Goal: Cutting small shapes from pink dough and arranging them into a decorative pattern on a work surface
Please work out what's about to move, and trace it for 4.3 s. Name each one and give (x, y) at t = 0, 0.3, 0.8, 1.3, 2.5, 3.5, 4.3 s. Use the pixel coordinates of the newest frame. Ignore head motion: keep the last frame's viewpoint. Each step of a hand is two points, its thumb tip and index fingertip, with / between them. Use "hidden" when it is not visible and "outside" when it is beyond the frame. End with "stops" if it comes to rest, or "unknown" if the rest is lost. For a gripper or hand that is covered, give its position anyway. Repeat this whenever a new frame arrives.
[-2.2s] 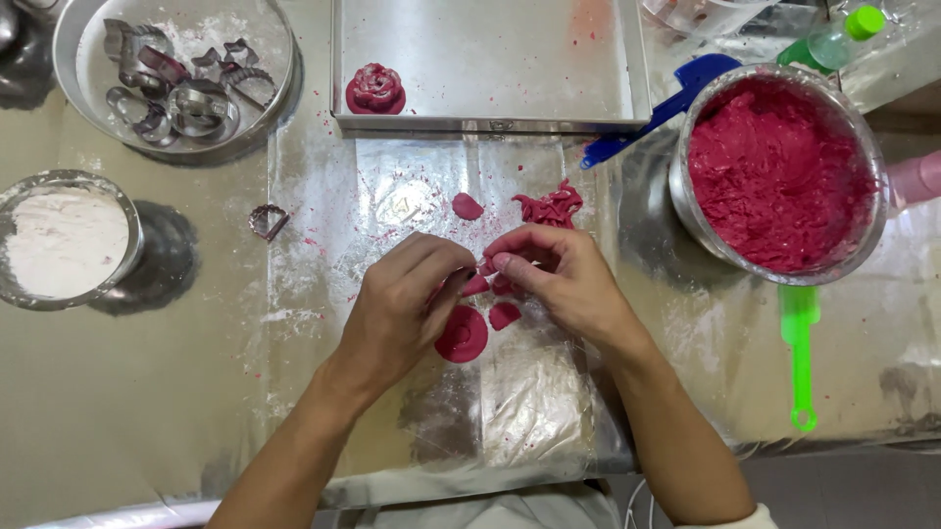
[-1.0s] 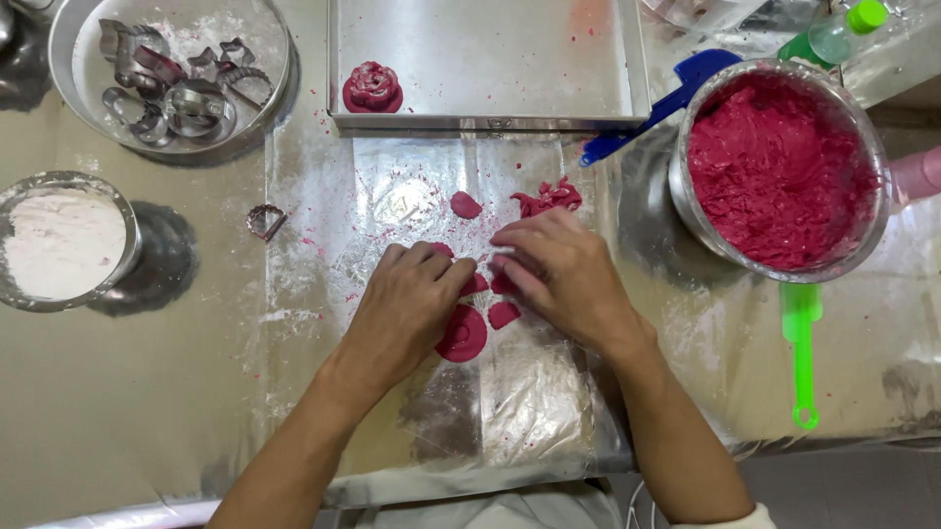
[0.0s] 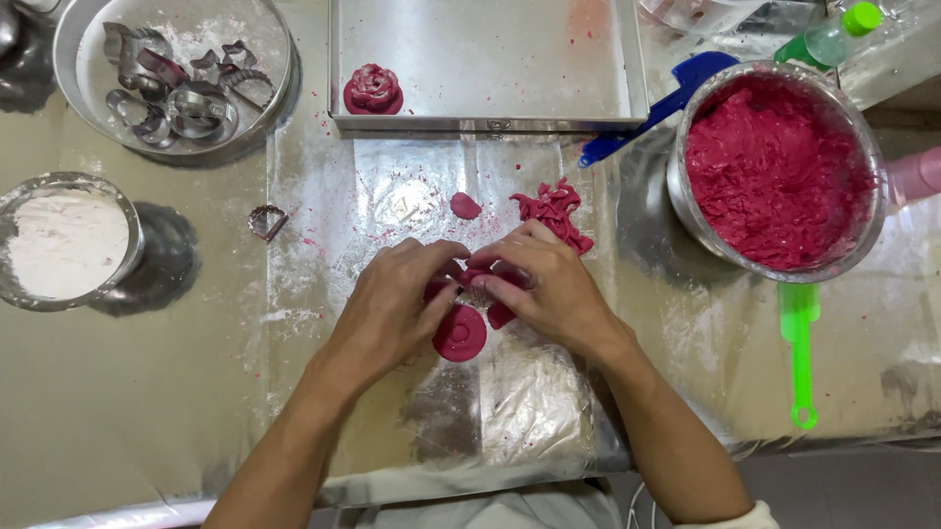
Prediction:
clump of pink dough scraps: (554, 215) (554, 215) (554, 215) (554, 215) (554, 215) (554, 217) (534, 205)
left hand: (451, 293)/(467, 261) (453, 284)/(467, 258) (438, 272)/(454, 247) (440, 274)/(458, 261) (439, 269)/(457, 258) (454, 269)/(457, 258) (457, 276)/(457, 266)
right hand: (480, 284)/(472, 266) (478, 283)/(473, 268) (480, 277)/(474, 261) (504, 282)/(497, 268) (489, 268)/(481, 262) (576, 203)/(566, 189) (511, 214)/(514, 206)

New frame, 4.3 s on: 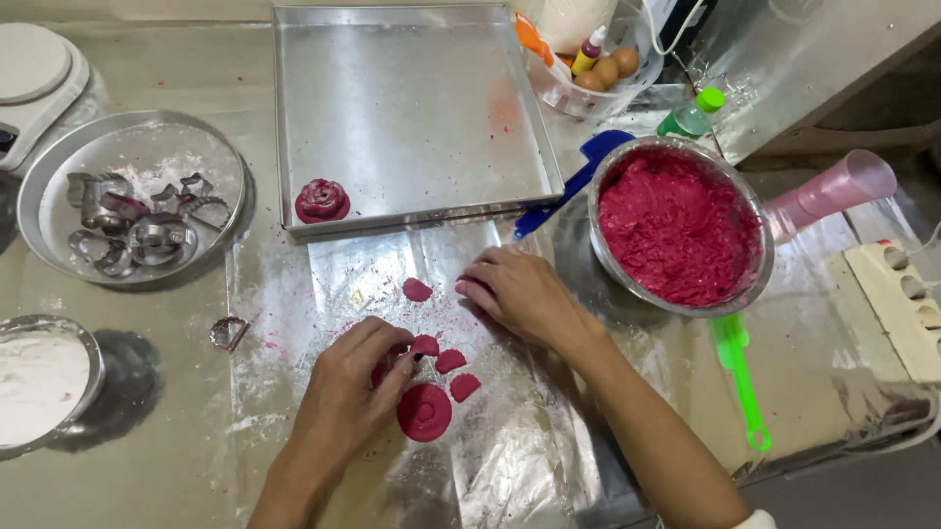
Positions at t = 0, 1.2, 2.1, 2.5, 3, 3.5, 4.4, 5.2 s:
clump of pink dough scraps: (473, 282) (505, 291) (486, 283) (487, 271) (497, 284) (485, 284) (515, 289) (506, 296)
left hand: (413, 356)/(412, 346) (411, 356)/(410, 347) (414, 360)/(411, 352) (413, 359)/(408, 350) (409, 359)/(407, 344) (405, 356)/(405, 342) (364, 341)/(374, 329) (395, 360)/(396, 342)
right hand: (459, 289)/(462, 280) (508, 350)/(499, 264) (456, 325)/(465, 250) (472, 290)/(473, 275) (516, 315)/(494, 260) (479, 318)/(462, 270) (515, 284)/(519, 275) (419, 418)/(424, 392)

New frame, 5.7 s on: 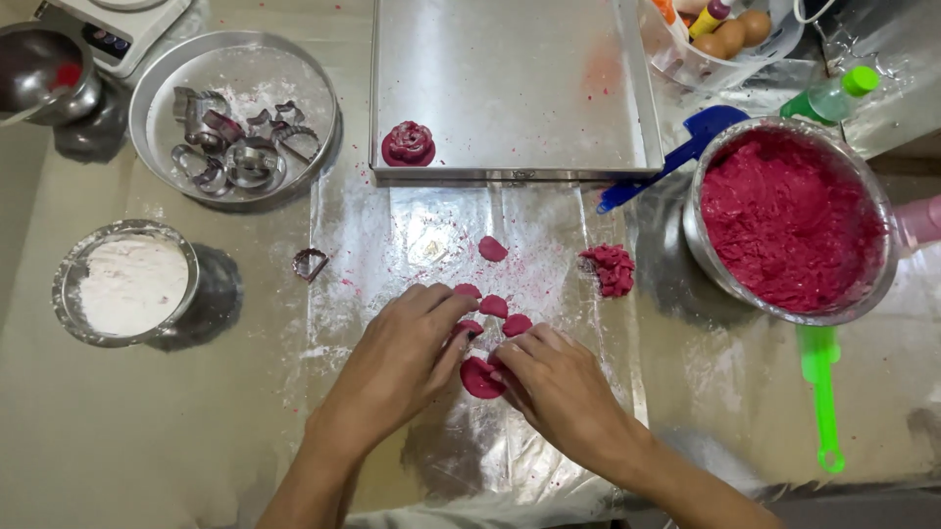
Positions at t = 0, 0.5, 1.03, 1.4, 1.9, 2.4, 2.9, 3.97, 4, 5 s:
pink dough ring: (482, 378) (502, 349) (468, 130) (468, 148) stops
left hand: (468, 337)/(477, 312) (475, 357)/(487, 351) (458, 114)/(464, 113) (451, 133)/(458, 131) (446, 138)/(453, 133) (446, 134)/(452, 132) (464, 148)/(473, 130) (542, 344)/(537, 332) (545, 341)/(542, 327) (418, 284)/(420, 277)
right hand: (490, 380)/(499, 365) (518, 348)/(504, 336) (475, 122)/(476, 125) (475, 139)/(474, 144) (476, 144)/(474, 139) (478, 141)/(478, 138) (497, 142)/(494, 139) (534, 334)/(516, 322) (534, 330)/(520, 324) (597, 270)/(605, 231)

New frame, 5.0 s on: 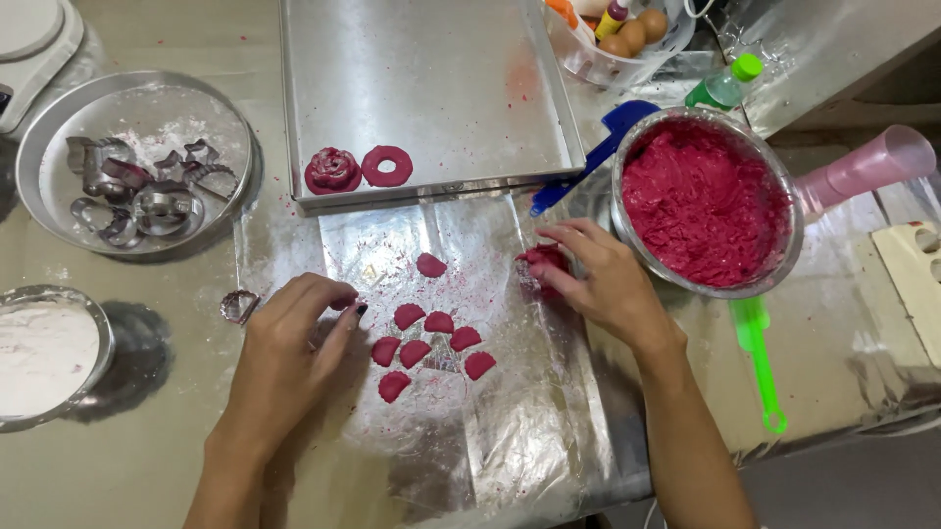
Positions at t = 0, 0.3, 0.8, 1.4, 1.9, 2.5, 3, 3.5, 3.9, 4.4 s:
clump of pink dough scraps: (545, 267) (547, 273) (572, 240) (579, 267) (564, 249) (545, 249) (529, 266) (550, 234) (565, 251) (552, 247)
right hand: (534, 270)/(537, 231) (542, 294)/(524, 256) (586, 211)/(541, 219) (592, 199)/(589, 259) (577, 206)/(548, 223) (543, 256)/(522, 219) (506, 279)/(513, 253) (575, 221)/(563, 211) (591, 204)/(548, 237) (581, 215)/(534, 218)

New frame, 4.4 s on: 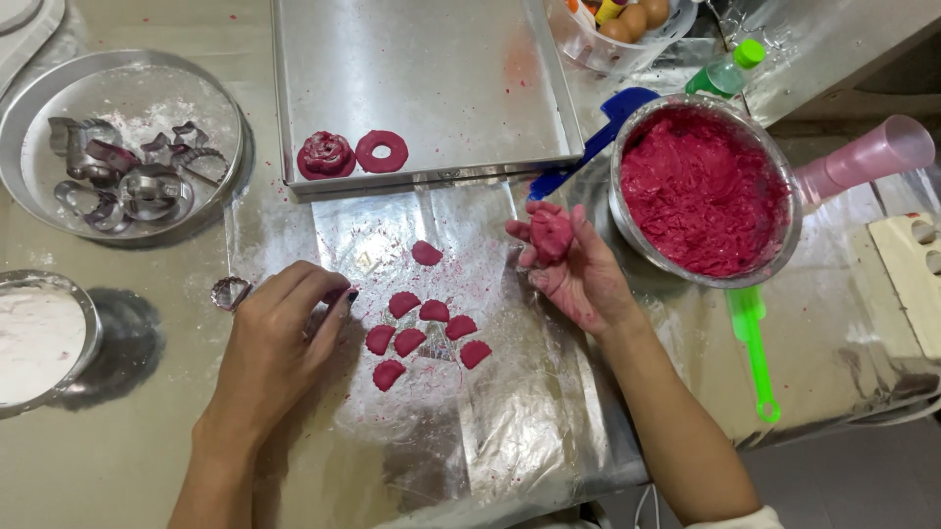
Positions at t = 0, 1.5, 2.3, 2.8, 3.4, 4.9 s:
clump of pink dough scraps: (550, 235) (582, 245) (580, 240) (553, 220) (576, 261) (542, 232)
left hand: (346, 299)/(352, 291) (350, 301)/(356, 294) (350, 301)/(356, 294) (348, 302)/(352, 296) (348, 303)/(354, 295) (413, 311)/(413, 289)
right hand: (580, 203)/(532, 205) (603, 193)/(575, 226) (602, 189)/(565, 214) (571, 207)/(536, 183) (585, 195)/(578, 247) (433, 263)/(423, 244)

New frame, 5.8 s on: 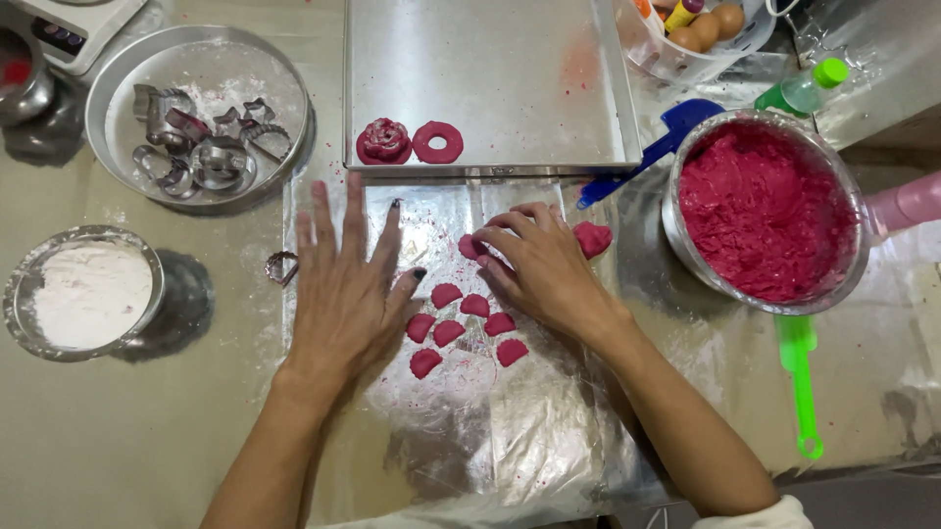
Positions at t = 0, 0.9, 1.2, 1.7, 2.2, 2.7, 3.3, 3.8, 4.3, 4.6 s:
pink dough half-circle petal: (470, 245) (470, 245) (470, 245) (470, 245) (471, 252) (441, 256) (444, 235) (430, 255) (417, 275) (417, 275)
left hand: (417, 263)/(399, 212) (426, 261)/(414, 224) (425, 277)/(412, 230) (436, 265)/(427, 227) (381, 267)/(379, 232) (373, 260)/(378, 237) (423, 299)/(432, 271) (380, 284)/(390, 255) (409, 287)/(415, 258) (408, 288)/(414, 267)
right hand: (485, 261)/(478, 244) (485, 262)/(475, 238) (476, 264)/(468, 235) (474, 263)/(468, 234) (472, 271)/(468, 246) (441, 264)/(432, 256) (448, 241)/(429, 224) (421, 268)/(400, 252) (449, 285)/(445, 271) (451, 304)/(446, 287)

